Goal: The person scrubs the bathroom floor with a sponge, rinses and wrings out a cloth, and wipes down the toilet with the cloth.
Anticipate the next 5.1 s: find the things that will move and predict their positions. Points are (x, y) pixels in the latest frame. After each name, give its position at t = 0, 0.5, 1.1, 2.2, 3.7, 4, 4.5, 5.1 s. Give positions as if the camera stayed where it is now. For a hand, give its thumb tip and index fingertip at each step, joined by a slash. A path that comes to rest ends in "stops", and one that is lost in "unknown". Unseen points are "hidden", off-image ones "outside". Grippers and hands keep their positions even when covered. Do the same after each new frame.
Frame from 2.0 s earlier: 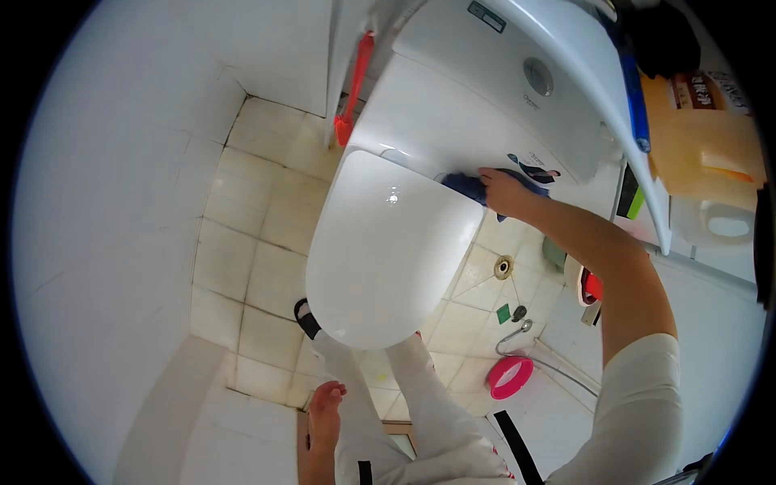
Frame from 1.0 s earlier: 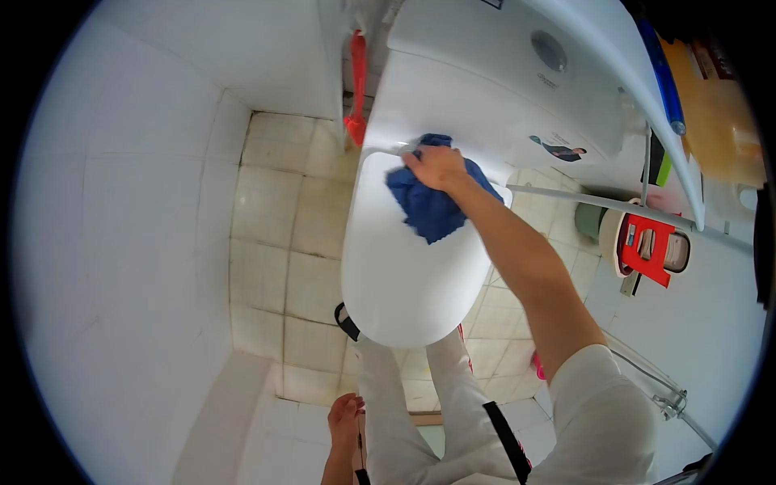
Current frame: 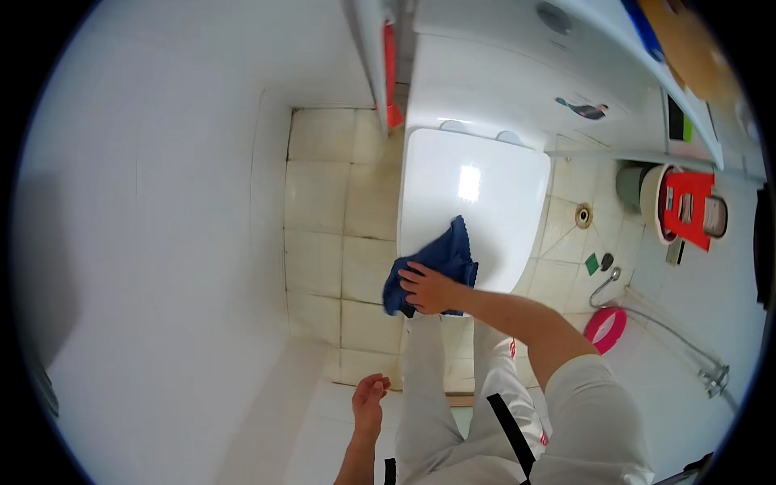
blue cloth: (436, 269) (514, 221) (537, 211) (493, 305) (409, 276) (406, 188) (421, 228) (411, 200)
left hand: (378, 383)/(381, 376) (387, 386)/(390, 381) (441, 263)/(433, 226) (469, 235)/(458, 181) (410, 270)/(411, 262) (401, 162)/(416, 167) (423, 206)/(429, 198) (417, 201)/(413, 179)
right hand: (419, 308)/(412, 298) (487, 235)/(500, 212) (537, 194)/(556, 180) (497, 295)/(493, 295) (435, 268)/(473, 247) stops

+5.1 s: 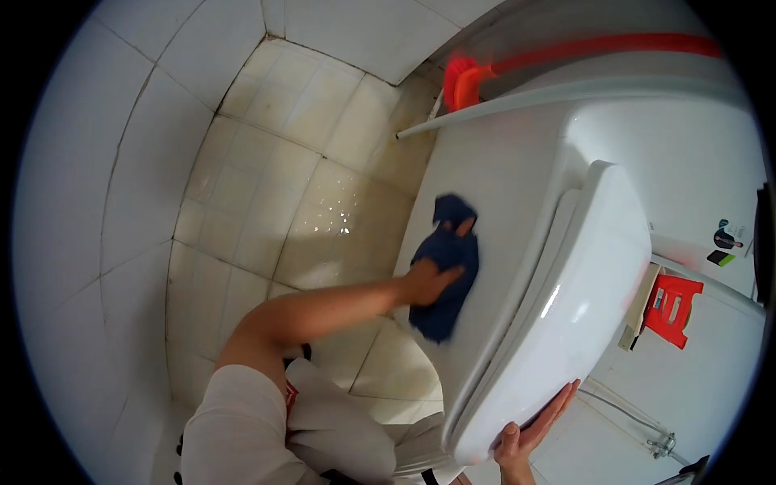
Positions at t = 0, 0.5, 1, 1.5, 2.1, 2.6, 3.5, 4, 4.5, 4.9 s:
blue cloth: (447, 264) (433, 257) (438, 173) (414, 307) (393, 338) outside (497, 369) (464, 355) (492, 320) (561, 363)
left hand: (459, 270)/(463, 226) (446, 272)/(450, 226) (450, 154)/(438, 147) (419, 318)/(425, 286) (428, 331)/(441, 325) outside (517, 401)/(515, 375) (525, 403)/(517, 375) (518, 398)/(514, 370) (494, 403)/(509, 376)

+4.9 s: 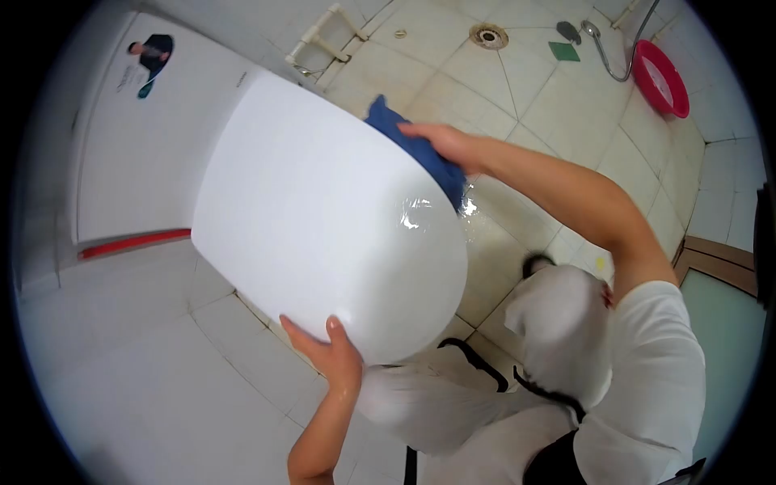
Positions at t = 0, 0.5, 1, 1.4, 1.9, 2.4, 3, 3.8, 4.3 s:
blue cloth: (416, 149) (343, 118) (387, 160) (314, 112) (404, 182) (389, 161) (246, 160) (502, 0) (615, 65)
white toilet lid: (325, 218) (325, 218) (325, 218) (325, 218) (325, 218) (325, 218) (325, 218) (227, 246) (133, 146)
left hand: (329, 321)/(283, 318) (331, 311)/(290, 314) (369, 321)/(327, 331) (366, 318)/(329, 331) (368, 299)/(329, 321) (369, 317)/(328, 337) (365, 348)/(334, 358) (157, 434)/(169, 409) unknown
right hand: (397, 127)/(388, 151) (344, 113)/(328, 126) (406, 198)/(380, 171) (308, 116)/(306, 115) (401, 197)/(404, 190) (381, 159)/(382, 166) (264, 193)/(223, 183) outside (625, 61)/(584, 41)

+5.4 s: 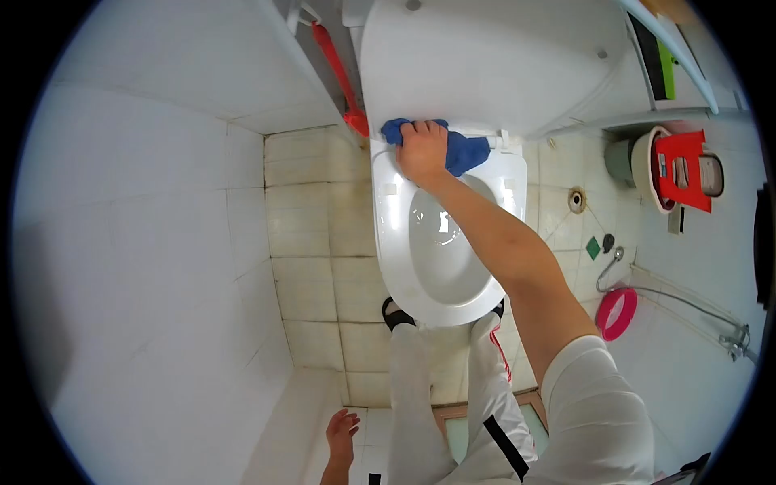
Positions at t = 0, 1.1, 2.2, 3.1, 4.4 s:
blue cloth: (446, 145) (492, 55) (579, 83) (559, 105) (548, 42)
white toilet lid: (491, 61) (481, 77) (457, 41) (489, 30) (471, 36)
left hand: (349, 419)/(348, 410) outside (470, 5)/outside (513, 25)/outside (474, 9)/(423, 8)
right hand: (407, 144)/(409, 134) (437, 13)/outside (574, 65)/(586, 80) (564, 77)/(556, 89) (529, 38)/(542, 46)

